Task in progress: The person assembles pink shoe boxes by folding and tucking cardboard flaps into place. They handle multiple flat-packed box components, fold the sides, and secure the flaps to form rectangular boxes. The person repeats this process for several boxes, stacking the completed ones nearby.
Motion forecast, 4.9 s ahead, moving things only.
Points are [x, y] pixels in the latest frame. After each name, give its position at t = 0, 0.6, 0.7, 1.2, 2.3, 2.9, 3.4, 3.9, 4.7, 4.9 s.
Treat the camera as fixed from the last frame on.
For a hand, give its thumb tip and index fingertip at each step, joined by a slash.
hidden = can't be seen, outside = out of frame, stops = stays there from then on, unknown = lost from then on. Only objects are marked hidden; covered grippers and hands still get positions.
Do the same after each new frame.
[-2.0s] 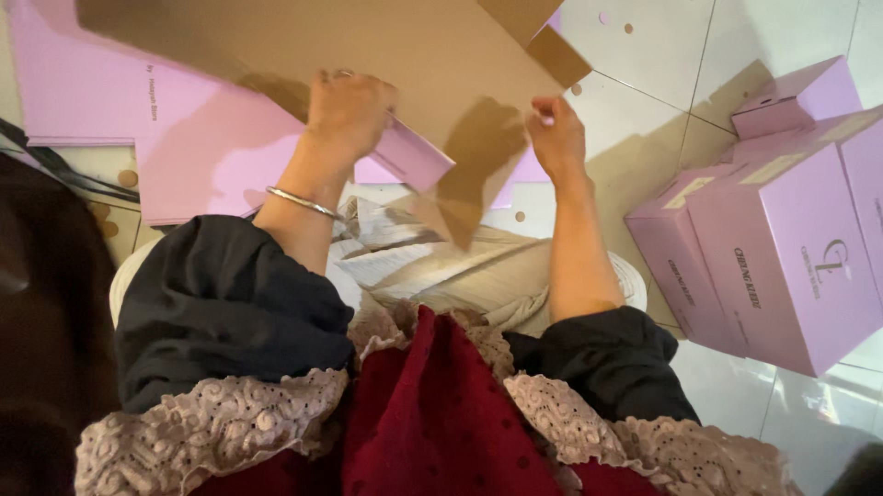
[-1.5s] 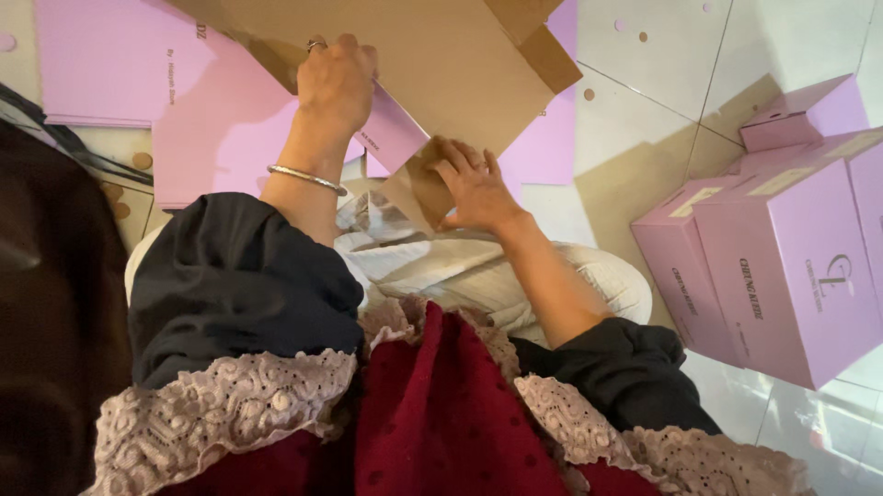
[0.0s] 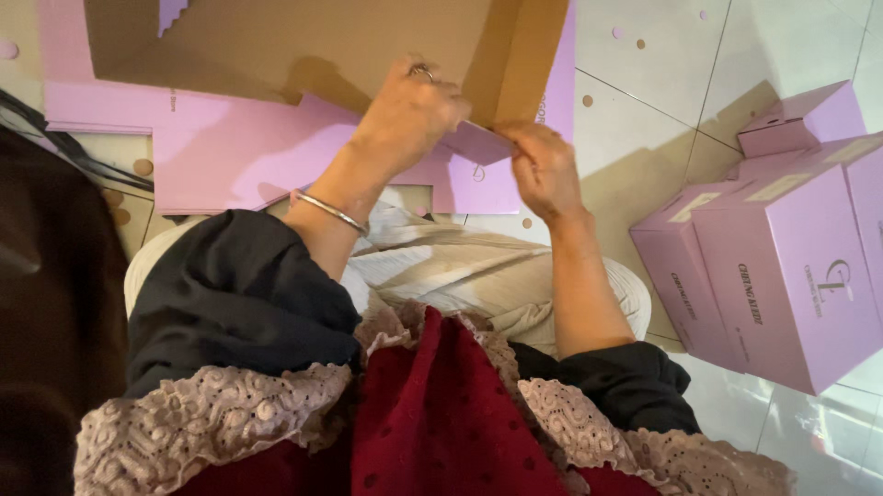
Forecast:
partly folded pink shoe box with brown interior: [338, 41] [319, 53] [321, 53] [307, 58] [275, 97] [277, 99] [278, 105] [272, 106] [260, 114] [261, 114]
left hand: [453, 114]/[449, 118] [449, 139]/[461, 137] [451, 150]/[461, 144] [455, 150]/[466, 137] [458, 158]/[450, 155] [463, 155]/[444, 161] [475, 165]/[453, 169] [449, 150]/[448, 148] [442, 163]/[431, 167] [440, 162]/[435, 167]
right hand: [516, 148]/[503, 127] [495, 126]/[504, 96] [497, 115]/[513, 77] [468, 111]/[480, 69] [453, 151]/[445, 159] [456, 149]/[443, 157] [449, 160]/[445, 159] [452, 176]/[453, 177] [442, 177]/[441, 179] [442, 177]/[441, 179]

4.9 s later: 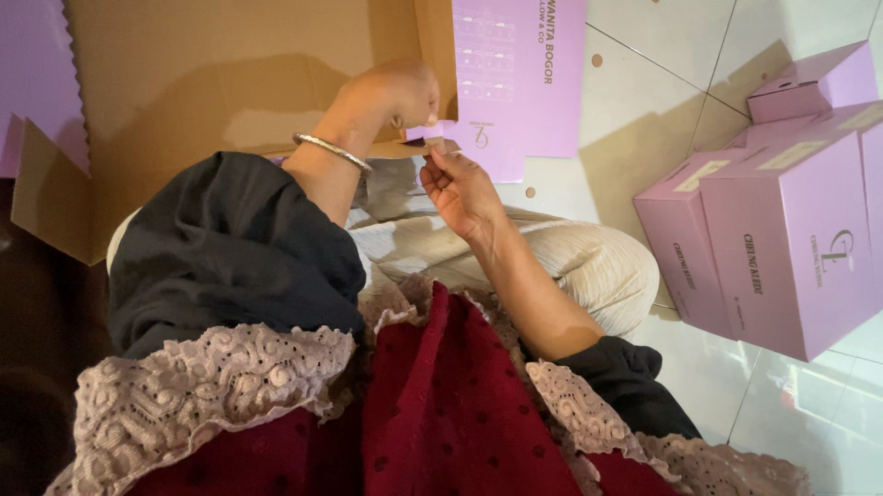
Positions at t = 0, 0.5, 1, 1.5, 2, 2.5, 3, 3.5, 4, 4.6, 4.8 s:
partly folded pink shoe box with brown interior: [241, 72] [243, 70] [240, 69] [236, 67] [239, 67] [245, 55] [306, 47] [306, 46] [317, 32] [307, 27] [307, 31]
left hand: [434, 125]/[429, 130] [436, 122]/[428, 127] [438, 129]/[451, 120] [449, 112]/[448, 110] [445, 120]/[453, 112] [454, 123]/[459, 120] [475, 157]/[476, 153] [453, 137]/[447, 142] [463, 129]/[457, 131] [453, 116]/[456, 114] [457, 117]/[459, 118]
right hand: [437, 141]/[435, 143] [435, 140]/[440, 149] [436, 138]/[438, 141] [430, 136]/[431, 130] [430, 129]/[430, 133] [479, 99]/[486, 107] [478, 167]/[481, 140] [460, 150]/[469, 153] [474, 146]/[475, 136] [463, 140]/[463, 128] [462, 145]/[463, 133]

